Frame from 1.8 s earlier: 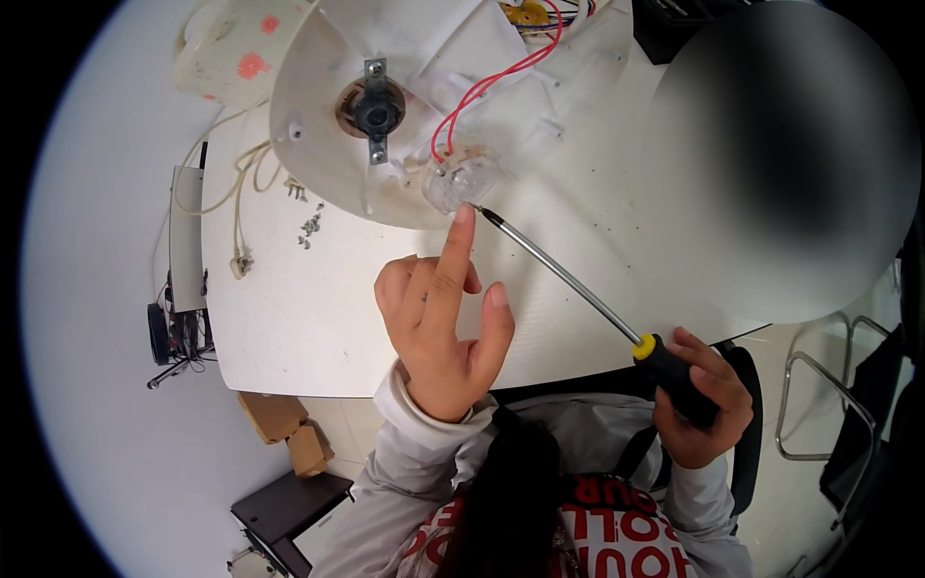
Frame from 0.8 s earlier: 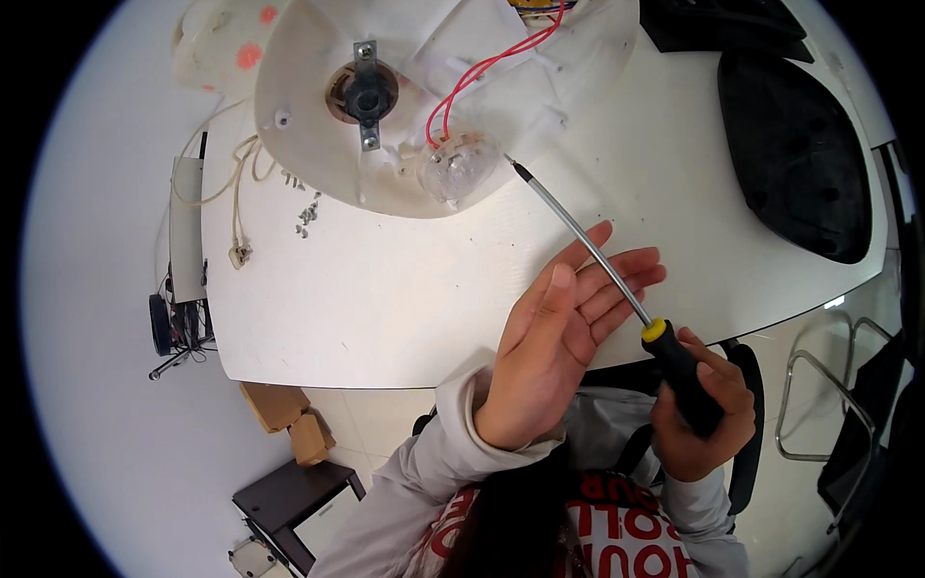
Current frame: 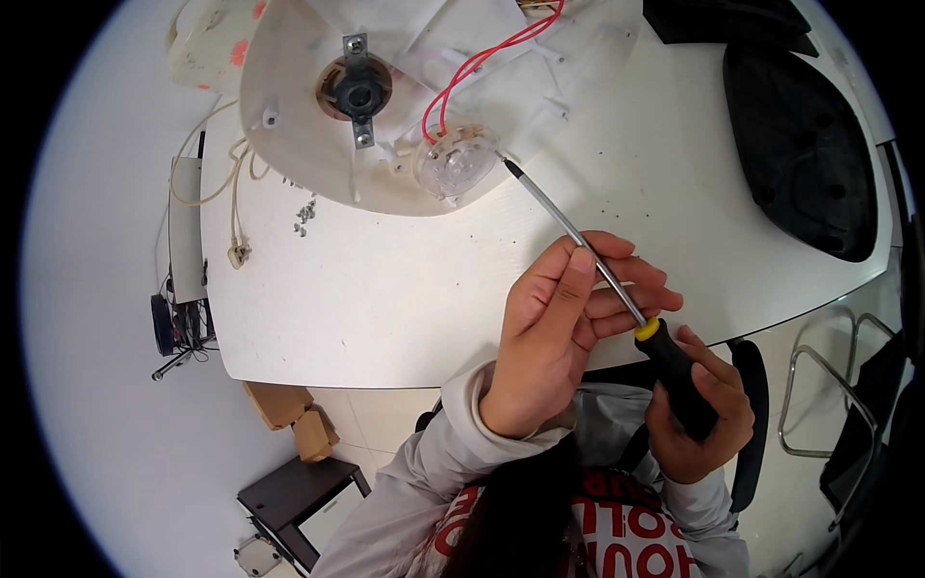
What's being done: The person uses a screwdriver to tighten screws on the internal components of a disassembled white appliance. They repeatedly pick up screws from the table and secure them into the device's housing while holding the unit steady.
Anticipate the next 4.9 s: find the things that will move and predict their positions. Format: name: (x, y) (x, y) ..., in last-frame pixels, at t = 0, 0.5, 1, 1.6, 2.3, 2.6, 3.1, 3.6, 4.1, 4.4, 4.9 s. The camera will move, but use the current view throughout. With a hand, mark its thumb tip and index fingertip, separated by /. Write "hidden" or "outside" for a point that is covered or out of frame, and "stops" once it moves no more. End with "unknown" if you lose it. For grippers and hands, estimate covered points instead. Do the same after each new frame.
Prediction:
black and yellow screwdriver: (634, 312) (633, 310) (642, 306) (640, 303) (648, 296) (648, 300) (666, 286) (677, 269) (668, 280) (658, 287) (674, 278)
white appliance housing with red wires: (428, 77) (428, 77) (428, 77) (428, 77) (428, 77) (428, 77) (428, 77) (441, 57) (450, 47) stops
small silver screw: (500, 156) (499, 154) (499, 156) (498, 152) (502, 152) (507, 150) (515, 149) (536, 140) stops
left hand: (573, 249)/(624, 248) (570, 246)/(622, 245) (570, 244)/(622, 242) (569, 242)/(615, 233) (578, 250)/(617, 230) (582, 255)/(619, 235) (497, 292)/(459, 253) (463, 207)/(394, 145) (463, 204)/(405, 148) stops
right hand: (653, 383)/(699, 364) (653, 380)/(699, 362) (670, 385)/(721, 352) (667, 396)/(717, 376) (672, 411)/(718, 380) (681, 413)/(734, 391) (702, 405)/(758, 375) (708, 379)/(758, 340) (692, 389)/(731, 357) (673, 392)/(708, 366) (701, 378)/(732, 359)

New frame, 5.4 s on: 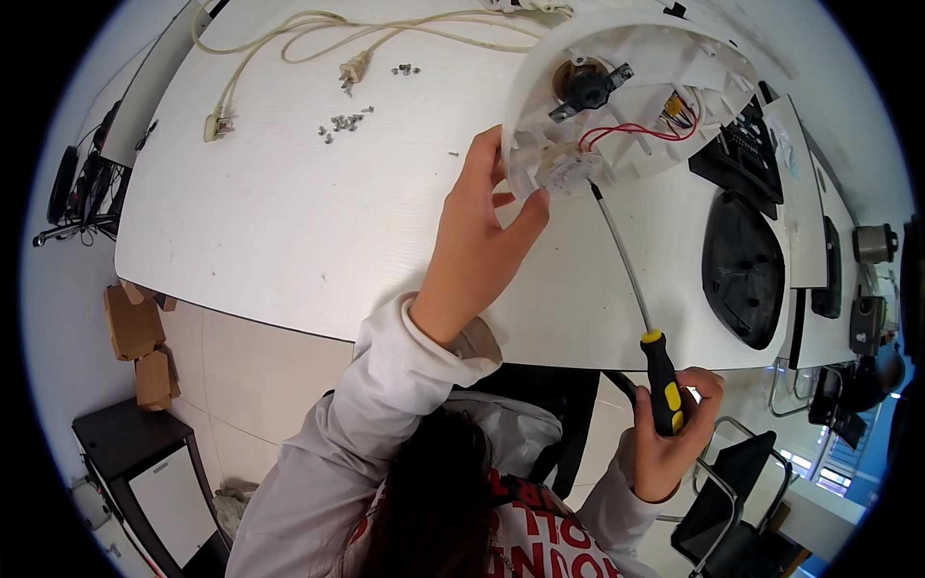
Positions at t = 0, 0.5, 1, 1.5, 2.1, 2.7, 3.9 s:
left hand: (542, 196)/(519, 129) (542, 196)/(518, 129) (540, 194)/(519, 129) (540, 194)/(521, 130) (542, 192)/(521, 131) (545, 195)/(521, 134) (565, 205)/(568, 145)
right hand: (642, 392)/(676, 377) (660, 386)/(685, 363) (658, 388)/(673, 368) (668, 383)/(691, 366) (663, 383)/(696, 359) (645, 376)/(671, 341) (633, 369)/(658, 335)

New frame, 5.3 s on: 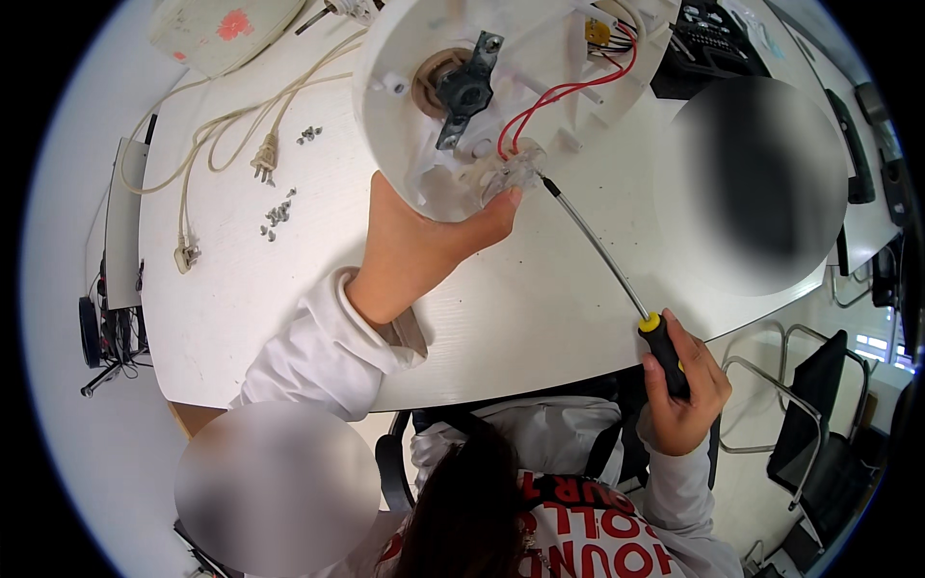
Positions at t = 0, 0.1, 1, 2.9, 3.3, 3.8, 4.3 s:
black and yellow screwdriver: (639, 306) (638, 312) (665, 326) (672, 308) (665, 310) (674, 297) (673, 302)
white appliance housing with red wires: (517, 84) (512, 84) (561, 90) (547, 89) stops
small silver screw: (538, 172) (534, 173) (498, 161) (519, 168) stops
left hand: (511, 199)/(493, 162) (509, 200)/(491, 161) (527, 216)/(516, 175) (524, 210)/(497, 150) stops
right hand: (647, 356)/(669, 314) (649, 362)/(670, 320) (679, 397)/(710, 373) (689, 367)/(723, 342) (669, 377)/(702, 338) (699, 354)/(718, 333) (695, 360)/(724, 334)

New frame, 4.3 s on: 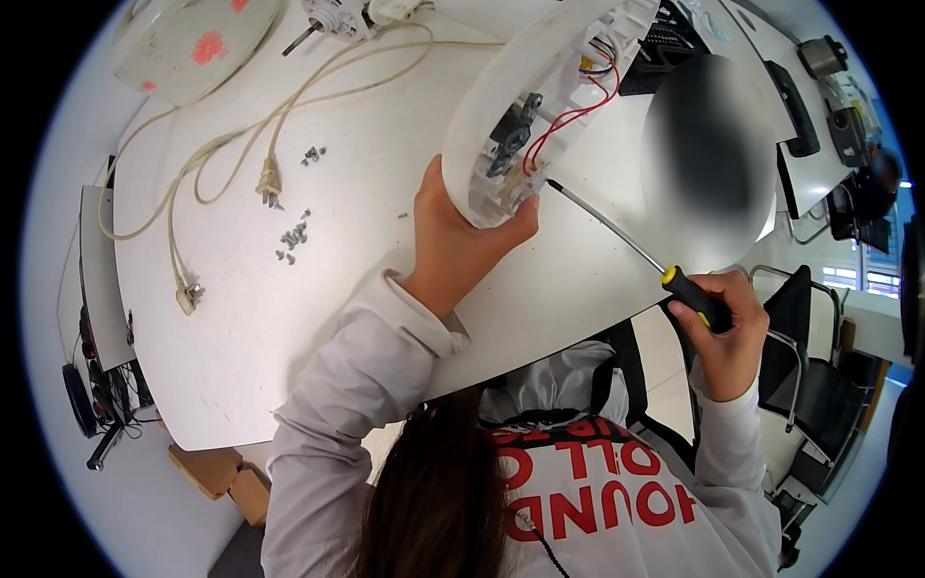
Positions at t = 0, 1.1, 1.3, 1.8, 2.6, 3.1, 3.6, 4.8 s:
black and yellow screwdriver: (655, 263) (655, 263) (658, 258) (643, 277) (658, 265) (654, 266) (655, 259) (623, 265)
white appliance housing with red wires: (543, 101) (542, 102) (545, 101) (545, 99) (544, 99) (539, 97) (542, 96) (549, 82)
left hand: (532, 204)/(503, 156) (532, 208)/(505, 158) (533, 205)/(506, 156) (533, 205)/(506, 159) (533, 203)/(503, 152) (532, 199)/(502, 151) (532, 199)/(503, 158) (538, 208)/(496, 120)
right hand: (679, 304)/(699, 281) (675, 308)/(702, 286) (683, 297)/(698, 278) (662, 327)/(663, 303) (683, 309)/(702, 281) (681, 306)/(696, 282) (682, 296)/(688, 275) (663, 282)/(634, 300)

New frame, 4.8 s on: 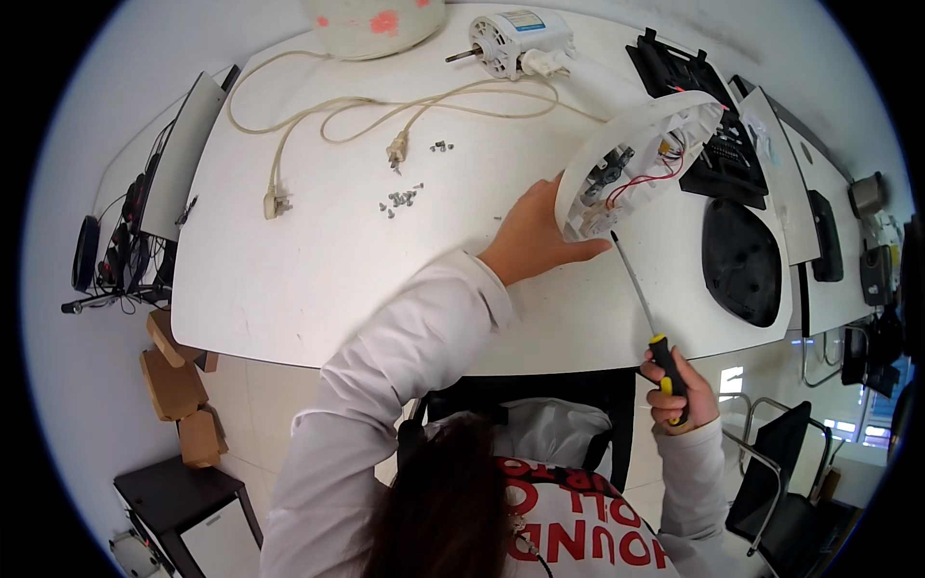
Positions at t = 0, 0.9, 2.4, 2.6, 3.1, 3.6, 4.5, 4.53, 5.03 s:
black and yellow screwdriver: (650, 324) (633, 341) (615, 340) (618, 342) (633, 340) stops
small silver screw: (497, 218) (512, 221) (535, 274) (534, 275) (581, 237) stops
left hand: (602, 248)/(591, 174) (500, 227)/(506, 219) (526, 283)/(535, 267) (528, 287)/(539, 264) (560, 251)/(552, 198) (568, 242)/(559, 201) (550, 284)/(587, 249) stops
right hand: (679, 347)/(652, 355) (648, 374)/(661, 350) (631, 369)/(644, 342) (633, 371)/(647, 344) (638, 382)/(654, 353) stops

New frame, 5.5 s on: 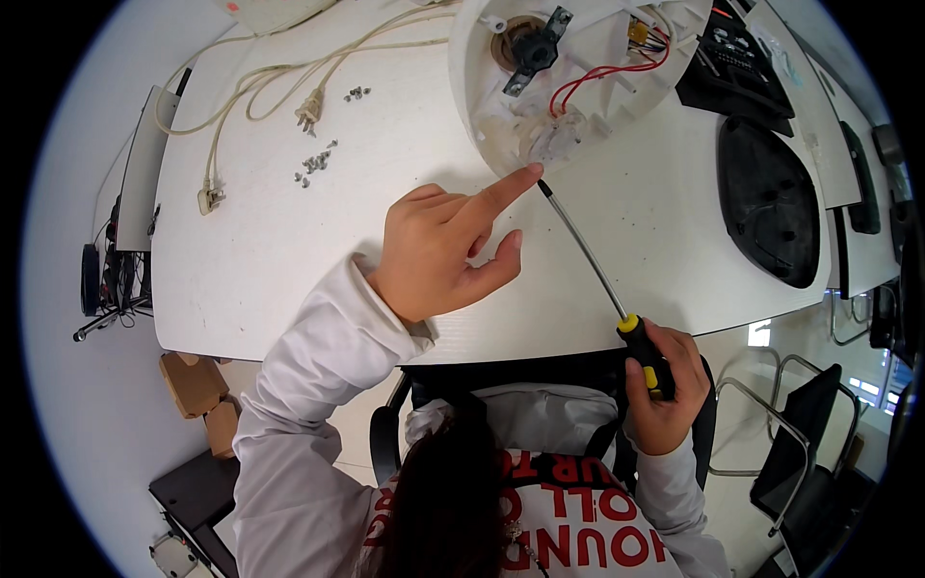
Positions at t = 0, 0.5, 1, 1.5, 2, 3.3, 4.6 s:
black and yellow screwdriver: (619, 313) (620, 319) (615, 323) (627, 324) (629, 331) (642, 316) (642, 306)
small silver screw: (535, 178) (531, 183) (520, 195) (521, 204) (521, 196) (544, 167) (541, 163)
left hand: (501, 238)/(534, 175) (494, 217)/(515, 194) (500, 196)/(526, 197) (509, 203)/(524, 204) (510, 198)/(532, 204) (552, 201)/(571, 189) (548, 194)/(567, 183)

